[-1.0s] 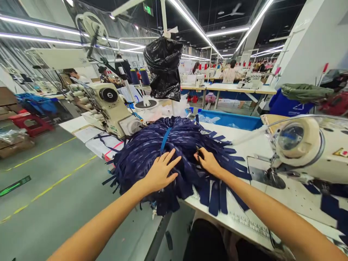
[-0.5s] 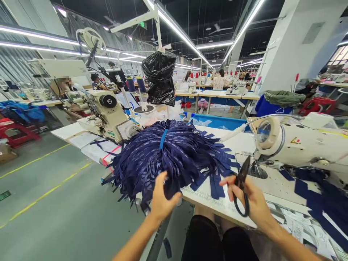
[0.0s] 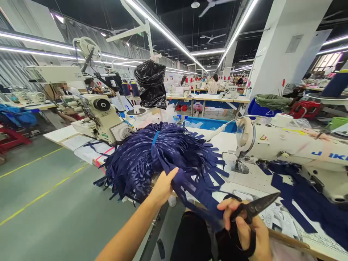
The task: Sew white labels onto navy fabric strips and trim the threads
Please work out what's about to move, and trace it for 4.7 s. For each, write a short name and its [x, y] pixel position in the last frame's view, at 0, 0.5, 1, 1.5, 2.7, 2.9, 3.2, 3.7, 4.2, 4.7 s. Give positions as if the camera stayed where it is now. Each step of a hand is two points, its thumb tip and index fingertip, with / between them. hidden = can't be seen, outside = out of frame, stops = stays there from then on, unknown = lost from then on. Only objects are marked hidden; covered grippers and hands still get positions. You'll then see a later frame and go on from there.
black scissors: [247, 212] [203, 256] outside outside [192, 234] [195, 247] [203, 249] [200, 240] [205, 243] [199, 231]
tied bundle of navy fabric strips: [156, 156] [159, 161] [160, 162] [161, 159] stops
left hand: [180, 171]/[183, 173] [159, 230]/[161, 225] [153, 234]/[153, 232] [166, 231]/[161, 234] [168, 219]/[173, 214] [171, 219]/[181, 214] [177, 217]/[184, 212] [181, 214]/[189, 206] [188, 210]/[195, 203] [191, 210]/[196, 210]
right hand: [237, 217]/[231, 213] outside outside outside [191, 240]/[192, 239] [192, 250]/[196, 253] [199, 254]/[202, 255] [197, 245]/[200, 246] [202, 248]/[205, 250] [196, 238]/[201, 236]

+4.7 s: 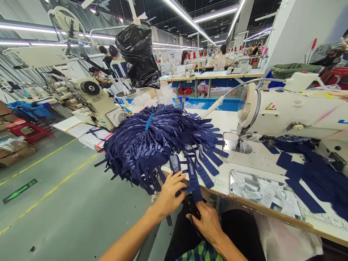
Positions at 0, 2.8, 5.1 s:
black scissors: [191, 207] [201, 202] hidden
left hand: [181, 189]/[186, 189] [187, 166]/[185, 173] [166, 195]/[176, 186]
right hand: [188, 213]/[193, 211] [205, 203]/[193, 209] unknown

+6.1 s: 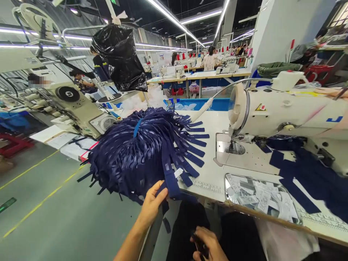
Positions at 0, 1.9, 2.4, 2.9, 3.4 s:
black scissors: [198, 243] hidden hidden [184, 213] [178, 205]
left hand: [170, 189]/[169, 195] [172, 190]/[176, 193] [171, 191]/[166, 200] [159, 190]/[164, 190] [159, 193]/[165, 193]

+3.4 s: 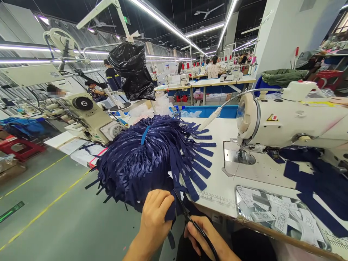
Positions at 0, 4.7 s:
tied bundle of navy fabric strips: [145, 154] [135, 158]
left hand: [168, 204]/[175, 204] [139, 173]/[146, 164]

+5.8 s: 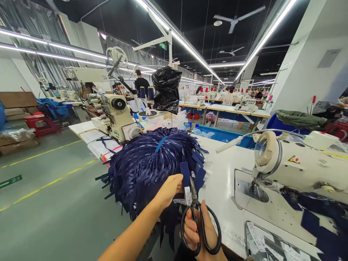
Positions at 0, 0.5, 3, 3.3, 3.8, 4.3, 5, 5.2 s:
black scissors: [196, 204] [198, 205] hidden hidden hidden hidden [197, 238] [196, 245]
tied bundle of navy fabric strips: [155, 164] [156, 163] [160, 157] [156, 156] [162, 162] [157, 164] [152, 166] [153, 166]
left hand: [187, 175]/[183, 185] [188, 175]/[186, 185] [208, 150]/[204, 154] [207, 157]/[204, 160] [195, 176]/[195, 177] [178, 154]/[183, 152] [177, 155]/[181, 155] [176, 156]/[180, 156]

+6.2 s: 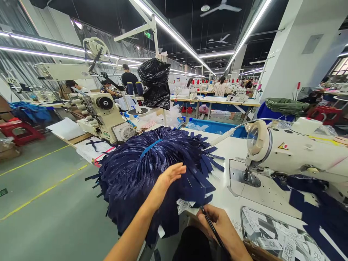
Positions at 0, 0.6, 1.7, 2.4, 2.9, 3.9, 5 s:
black scissors: [210, 225] [196, 201] [194, 199] [203, 203] [204, 223] [205, 222] [210, 221]
left hand: [173, 175]/[184, 166] [181, 182]/[184, 187] [185, 185]/[186, 187] [190, 189]/[184, 184] [190, 191]/[185, 186] [191, 184]/[190, 187] [193, 196]/[193, 193]
right hand: [196, 215]/[200, 225] [195, 196]/[188, 212] [195, 196]/[189, 212] [207, 204]/[192, 214] [208, 221]/[195, 239] [212, 225]/[196, 242] [216, 218]/[201, 237]

